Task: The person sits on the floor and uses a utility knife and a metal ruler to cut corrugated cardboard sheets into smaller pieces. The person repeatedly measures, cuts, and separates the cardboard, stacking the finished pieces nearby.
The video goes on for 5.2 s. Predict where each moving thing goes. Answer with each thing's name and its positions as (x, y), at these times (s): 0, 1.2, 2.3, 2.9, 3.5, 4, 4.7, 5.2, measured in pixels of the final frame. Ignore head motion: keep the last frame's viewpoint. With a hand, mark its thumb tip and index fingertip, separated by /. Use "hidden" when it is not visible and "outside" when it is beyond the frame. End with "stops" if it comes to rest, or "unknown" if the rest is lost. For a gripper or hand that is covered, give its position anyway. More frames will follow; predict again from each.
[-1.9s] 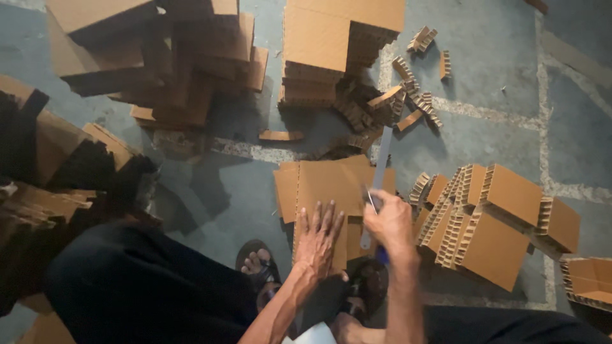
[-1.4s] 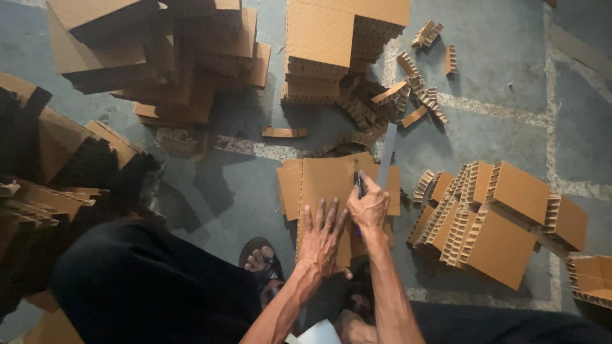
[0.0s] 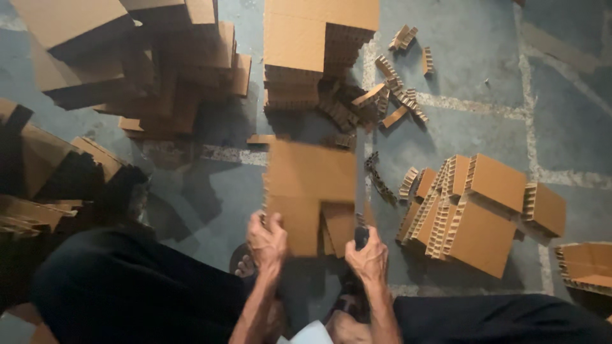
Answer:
utility knife with dark blue handle: (361, 235) hidden hidden (392, 251) stops
notched honeycomb cardboard sheet: (310, 195) (336, 210) (349, 210) (350, 197) (348, 202) (347, 206) (345, 200) (342, 202)
narrow cardboard scrap strip: hidden hidden hidden hidden hidden (381, 159) (380, 128) (380, 128)
left hand: (277, 216)/(264, 213) (325, 195)/(317, 183) (358, 232)/(358, 212) (357, 216)/(360, 191) (335, 216)/(342, 194) (344, 231)/(350, 210) (334, 224)/(341, 200) (336, 220)/(341, 199)
right hand: (353, 240)/(363, 229) (382, 192)/(397, 175) (356, 198)/(354, 186) (356, 187)/(352, 177) (371, 204)/(381, 163) (368, 185)/(371, 181) (367, 214)/(377, 194) (367, 212)/(378, 199)

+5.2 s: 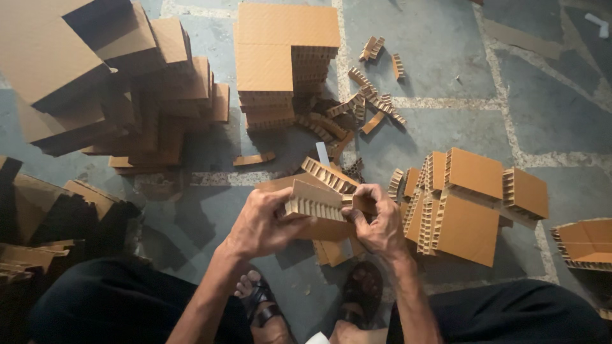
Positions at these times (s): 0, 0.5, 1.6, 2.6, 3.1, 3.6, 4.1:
notched honeycomb cardboard sheet: (320, 201) (324, 208) (317, 232) (315, 199) (320, 196) (325, 192) (535, 175)
short cardboard scrap strip: hidden hidden hidden hidden (349, 189) (359, 76) (357, 31)
left hand: (311, 218)/(314, 197) (319, 219)/(317, 203) (328, 211)/(326, 188) (334, 187)/(338, 181) (338, 232)/(349, 215) (319, 211)/(325, 140) (440, 193)/(500, 149)
right hand: (349, 208)/(358, 194) (350, 189)/(353, 186) (347, 226)/(348, 164) (333, 195)/(338, 168) (361, 169)/(355, 172) (375, 190)/(428, 143) (454, 221)/(454, 213)

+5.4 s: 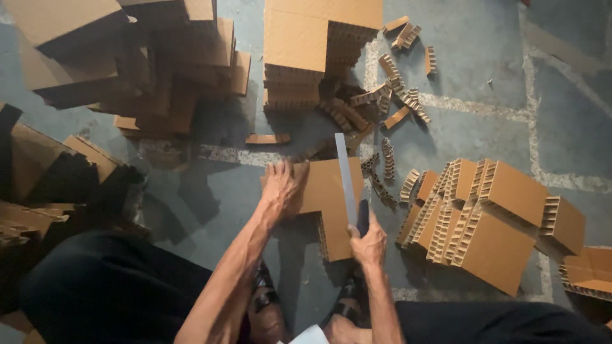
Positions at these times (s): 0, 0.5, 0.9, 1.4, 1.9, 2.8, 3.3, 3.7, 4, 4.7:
utility knife with dark blue handle: (362, 219) (349, 194) (314, 182) (311, 181) (314, 173) (372, 221) (380, 209) (380, 201) (365, 206) (334, 239)
metal ruler: (348, 189) (348, 189) (348, 189) (348, 189) (348, 189) (348, 189) (348, 189) (348, 189) (343, 186) (320, 195)
flat L-shaped cardboard piece: (330, 191) (324, 189) (315, 191) (312, 191) (312, 191) (321, 195) (326, 195) (325, 190) (326, 191) (331, 188)
left hand: (292, 182)/(299, 162) (289, 219)/(300, 164) (290, 222)/(300, 166) (295, 225)/(299, 166) (299, 223)/(300, 165) (300, 224)/(287, 169) (284, 180)/(272, 188) (283, 180)/(255, 178) (312, 225)/(305, 167) (319, 219)/(312, 165)
right hand: (350, 227)/(370, 207) (353, 201)/(357, 189) (318, 187)/(316, 174) (315, 186)/(313, 169) (318, 184)/(317, 177) (362, 220)/(372, 216) (366, 204)/(360, 206) (371, 191)/(373, 190) (351, 204)/(363, 196) (327, 235)/(334, 228)

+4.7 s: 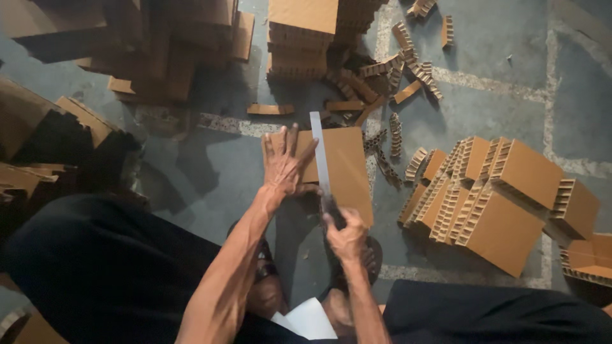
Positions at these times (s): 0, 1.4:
utility knife with dark blue handle: (336, 215) (345, 223)
right hand: (329, 213)/(337, 206) (332, 233)/(336, 229)

